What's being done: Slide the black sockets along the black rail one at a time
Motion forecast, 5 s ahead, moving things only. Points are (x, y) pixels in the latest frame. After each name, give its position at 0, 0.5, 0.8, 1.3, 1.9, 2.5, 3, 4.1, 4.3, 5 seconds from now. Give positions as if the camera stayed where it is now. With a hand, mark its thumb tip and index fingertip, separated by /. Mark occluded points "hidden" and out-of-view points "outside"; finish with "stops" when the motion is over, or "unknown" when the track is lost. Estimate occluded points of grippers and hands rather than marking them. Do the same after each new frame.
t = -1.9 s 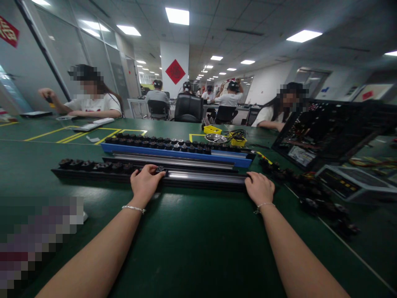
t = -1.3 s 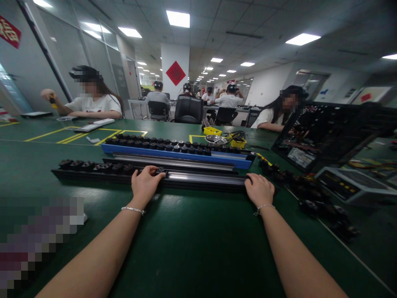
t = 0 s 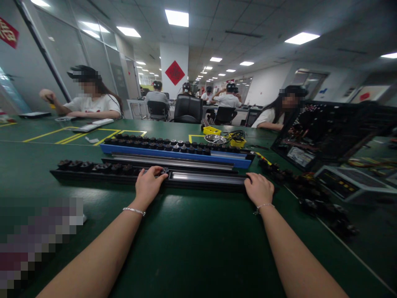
round black socket: (165, 171) (166, 172) (168, 172) (170, 173) (171, 173) (175, 173) (178, 174) (184, 174) stops
left hand: (166, 174)/(163, 171) (166, 175)/(164, 171) (168, 175)/(165, 171) (168, 175)/(168, 170) (170, 176)/(167, 173) (170, 176)/(169, 176) (172, 178)/(172, 177) (175, 184)/(177, 177) (176, 185)/(178, 177) (177, 188)/(180, 179)

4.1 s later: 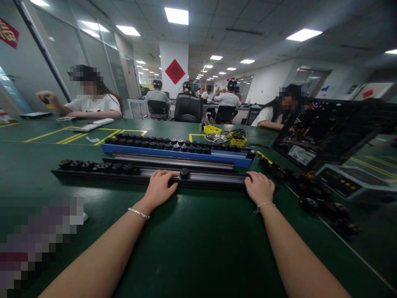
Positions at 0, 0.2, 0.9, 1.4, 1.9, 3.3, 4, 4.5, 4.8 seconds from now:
round black socket: (184, 173) (185, 173) (187, 173) (188, 173) (189, 174) (193, 174) (196, 174) stops
right hand: (249, 178)/(246, 174) (249, 178)/(246, 173) (249, 178)/(246, 172) (204, 188)/(199, 174) (201, 191)/(193, 179) (204, 191)/(196, 179) (207, 190)/(199, 179) stops

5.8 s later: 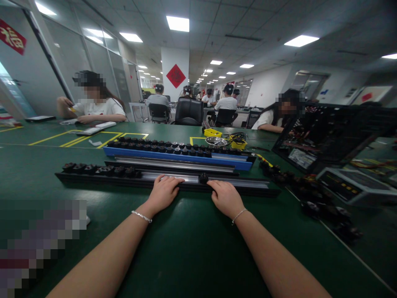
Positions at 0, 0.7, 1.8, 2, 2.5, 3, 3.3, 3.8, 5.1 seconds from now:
round black socket: (203, 178) (207, 178) (213, 178) (213, 178) (216, 179) (218, 179) (221, 179) (224, 179) (231, 179)
right hand: (215, 191)/(207, 183) (217, 190)/(210, 184) (222, 189)/(216, 186) (223, 188)/(218, 187) (226, 187)/(220, 187) (226, 187)/(221, 187) (228, 186)/(224, 187) (218, 179)/(222, 174) (226, 180)/(228, 177)

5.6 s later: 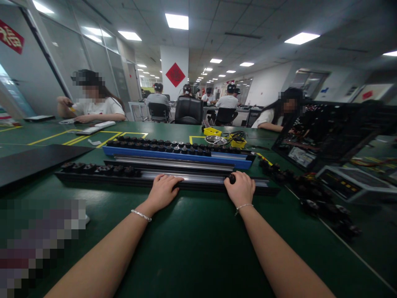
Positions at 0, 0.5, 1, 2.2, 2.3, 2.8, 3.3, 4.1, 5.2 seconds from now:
round black socket: (232, 178) (236, 178) (238, 178) (241, 178) (241, 178) (247, 179) (251, 179) (252, 180) (253, 182)
right hand: (229, 179)/(230, 175) (232, 179)/(233, 176) (234, 179)/(236, 175) (237, 180)/(244, 169) (237, 180)/(244, 169) (242, 181)/(249, 171) (246, 181)/(251, 172) stops

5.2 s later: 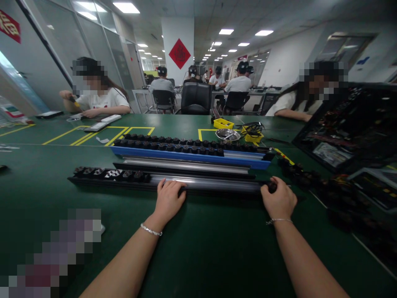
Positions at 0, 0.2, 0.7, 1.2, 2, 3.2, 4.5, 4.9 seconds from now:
round black socket: (272, 187) (272, 186) (273, 186) (273, 185) (273, 185) (280, 186) (296, 188) (298, 188)
right hand: (266, 185)/(272, 177) (266, 185)/(272, 177) (267, 185)/(272, 177) (267, 185)/(273, 177) (268, 185)/(272, 177) (275, 185)/(278, 179) (287, 186)/(293, 182) (289, 187)/(295, 182)

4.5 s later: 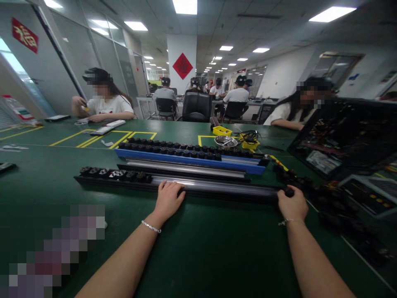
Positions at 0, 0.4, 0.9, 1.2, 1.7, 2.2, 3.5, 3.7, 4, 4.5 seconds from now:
round black socket: (289, 192) (291, 192) (296, 194) (300, 194) (300, 194) (309, 199) hidden hidden hidden hidden
left hand: (183, 192)/(185, 189) (183, 191)/(185, 189) (183, 192)/(185, 189) (183, 192)/(185, 189) (183, 192)/(185, 189) (183, 191)/(185, 189) (147, 179)/(141, 174) (149, 179)/(143, 174) (151, 179)/(145, 174) (154, 179)/(147, 174)
right hand: (280, 190)/(286, 186) (282, 191)/(288, 187) (287, 191)/(293, 187) (290, 191)/(296, 189) (290, 191)/(295, 189) (300, 196)/(305, 194) (260, 190)/(256, 181) stops

